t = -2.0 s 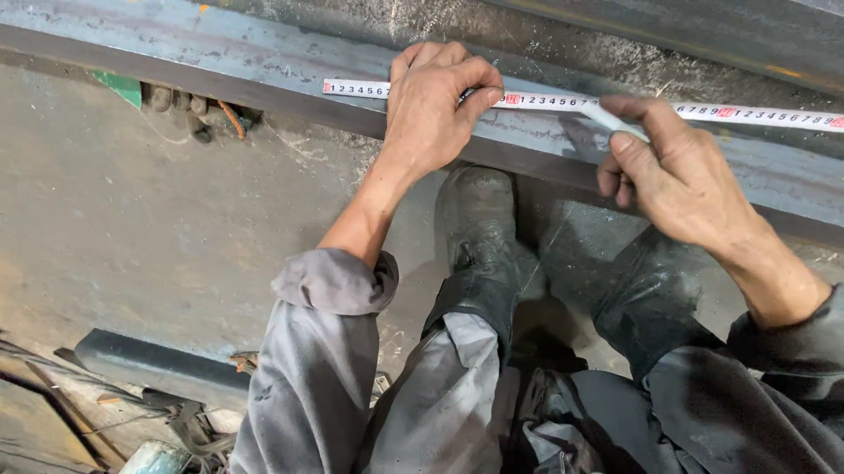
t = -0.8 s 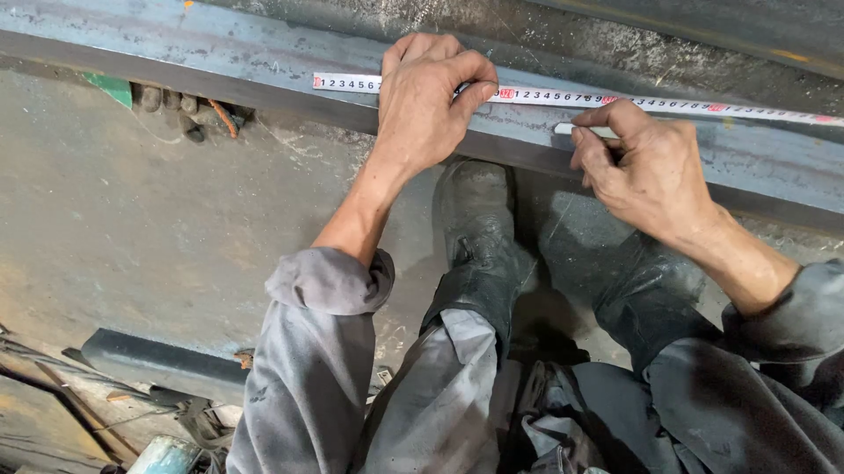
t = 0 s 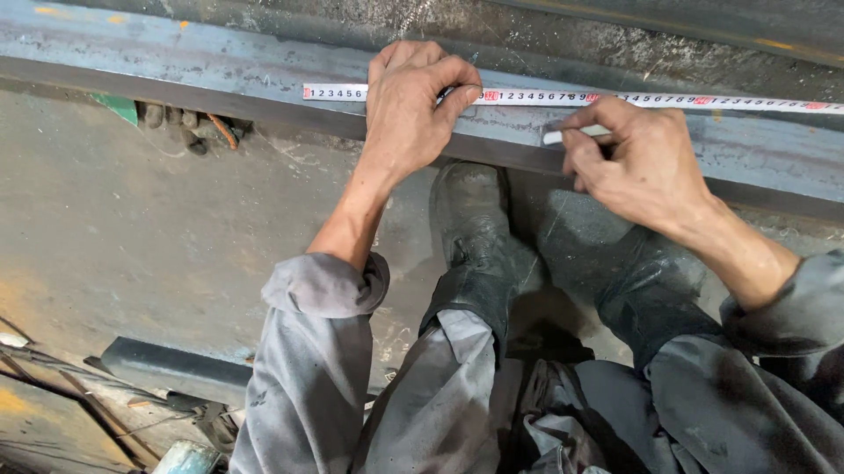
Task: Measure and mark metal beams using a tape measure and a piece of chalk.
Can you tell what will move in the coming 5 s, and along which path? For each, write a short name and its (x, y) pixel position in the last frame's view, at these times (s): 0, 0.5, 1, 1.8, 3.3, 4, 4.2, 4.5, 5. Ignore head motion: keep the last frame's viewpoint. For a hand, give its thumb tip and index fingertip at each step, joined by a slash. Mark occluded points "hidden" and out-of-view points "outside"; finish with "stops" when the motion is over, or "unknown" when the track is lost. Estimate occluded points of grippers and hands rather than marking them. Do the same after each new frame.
white tape measure: (591, 99) (660, 133) (661, 129) (654, 135) (753, 156) (737, 156) stops
white chalk stick: (579, 133) (695, 159) (770, 183) (780, 181) outside outside outside outside outside
left hand: (477, 93)/(473, 86) (532, 113)/(532, 105) (540, 113)/(536, 105) (533, 118)/(531, 108) (540, 123)/(539, 110) stops
right hand: (578, 134)/(570, 131) (689, 159)/(684, 155) (771, 179)/(759, 166) (778, 176)/(776, 162) outside outside outside outside outside

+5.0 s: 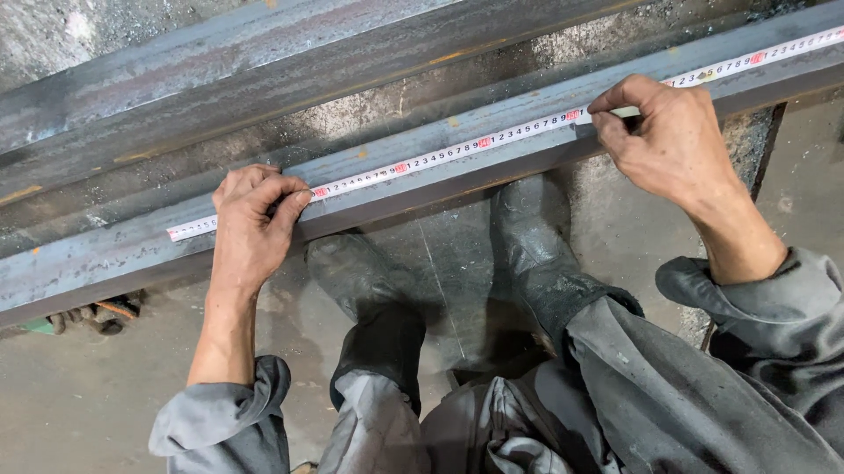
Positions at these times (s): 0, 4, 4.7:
white tape measure: (484, 142) outside outside
white chalk stick: (617, 113) outside outside
left hand: (310, 200)/(303, 189) (270, 65)/(265, 59) (276, 62)/(269, 54)
right hand: (607, 118)/(602, 111) outside outside

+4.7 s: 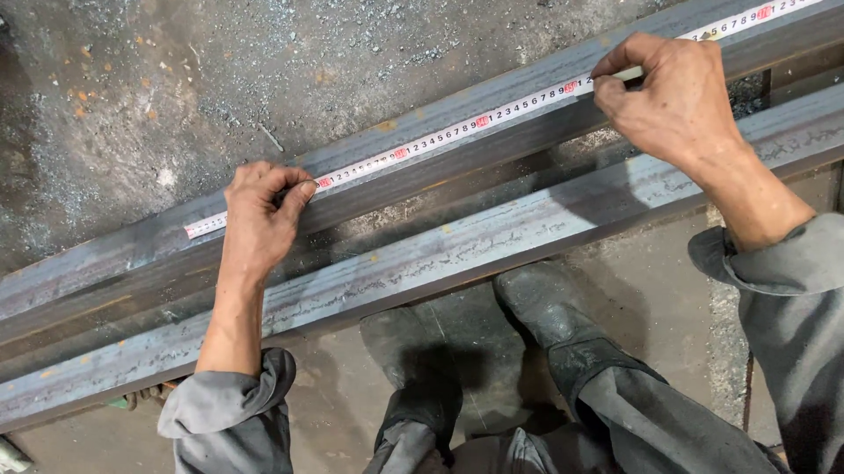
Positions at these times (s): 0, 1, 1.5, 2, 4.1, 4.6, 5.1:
white tape measure: (483, 121) (482, 121) (481, 122) (481, 120) (761, 153) (715, 162) (658, 191)
white chalk stick: (621, 76) (618, 69) (616, 71) (677, 88) hidden (738, 136) (706, 133)
left hand: (313, 187)/(308, 182) (314, 188)/(309, 181) (314, 188)/(310, 183) (311, 185)/(306, 180) (586, 232)/(572, 224) (570, 212)/(562, 206) (555, 222)/(549, 216)
right hand: (608, 81)/(604, 76) (606, 82)/(599, 69) (605, 83)/(600, 69) (673, 96)/(675, 90) unknown

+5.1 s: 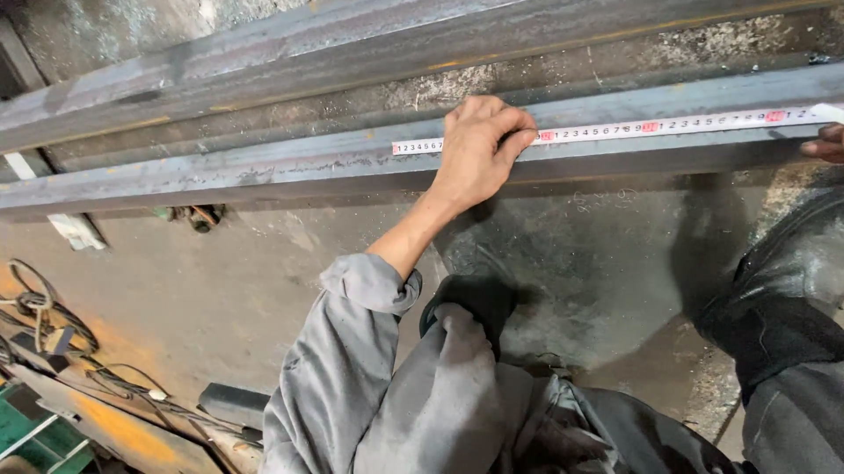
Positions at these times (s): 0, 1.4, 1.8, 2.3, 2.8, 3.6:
white tape measure: (649, 128) (790, 111) (784, 113) stops
white chalk stick: (829, 113) outside outside outside outside outside
right hand: (786, 151)/(800, 155) outside outside outside outside outside

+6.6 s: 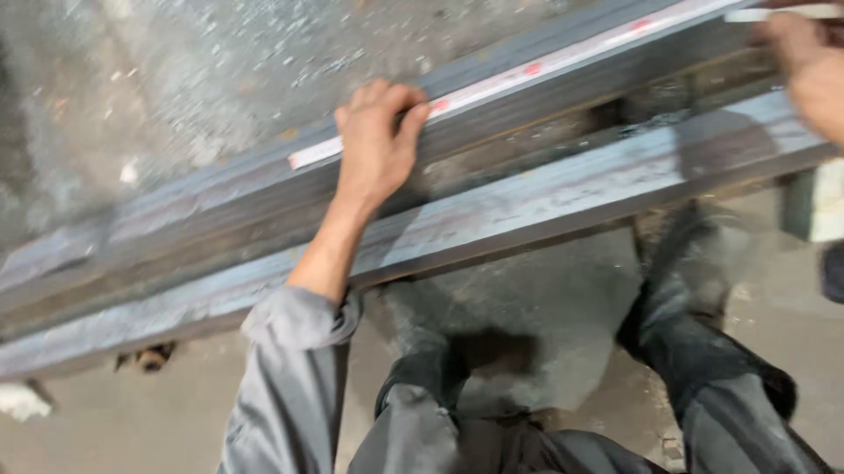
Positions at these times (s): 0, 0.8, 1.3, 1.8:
white tape measure: (533, 70) (644, 30) stops
white chalk stick: (781, 13) outside outside outside
right hand: (812, 55)/(798, 55) outside outside outside

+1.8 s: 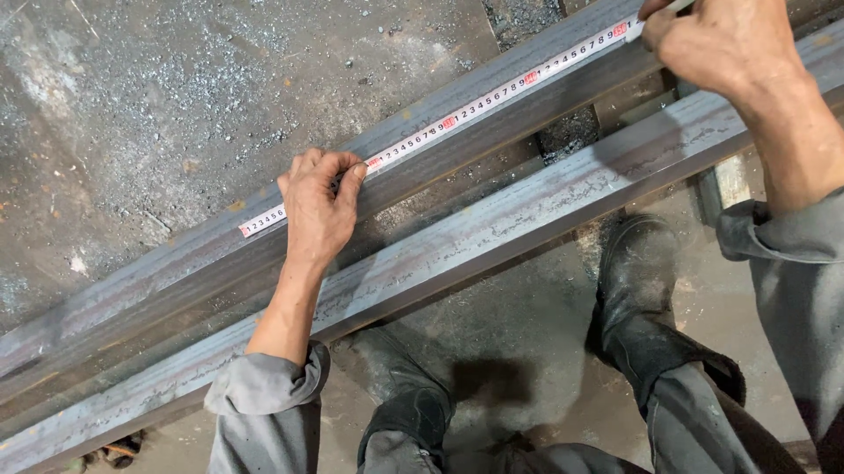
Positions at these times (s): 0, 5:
white tape measure: (530, 78) outside
left hand: (364, 169)/(359, 166) outside
right hand: (660, 27)/(649, 18) (687, 318)/(646, 320)

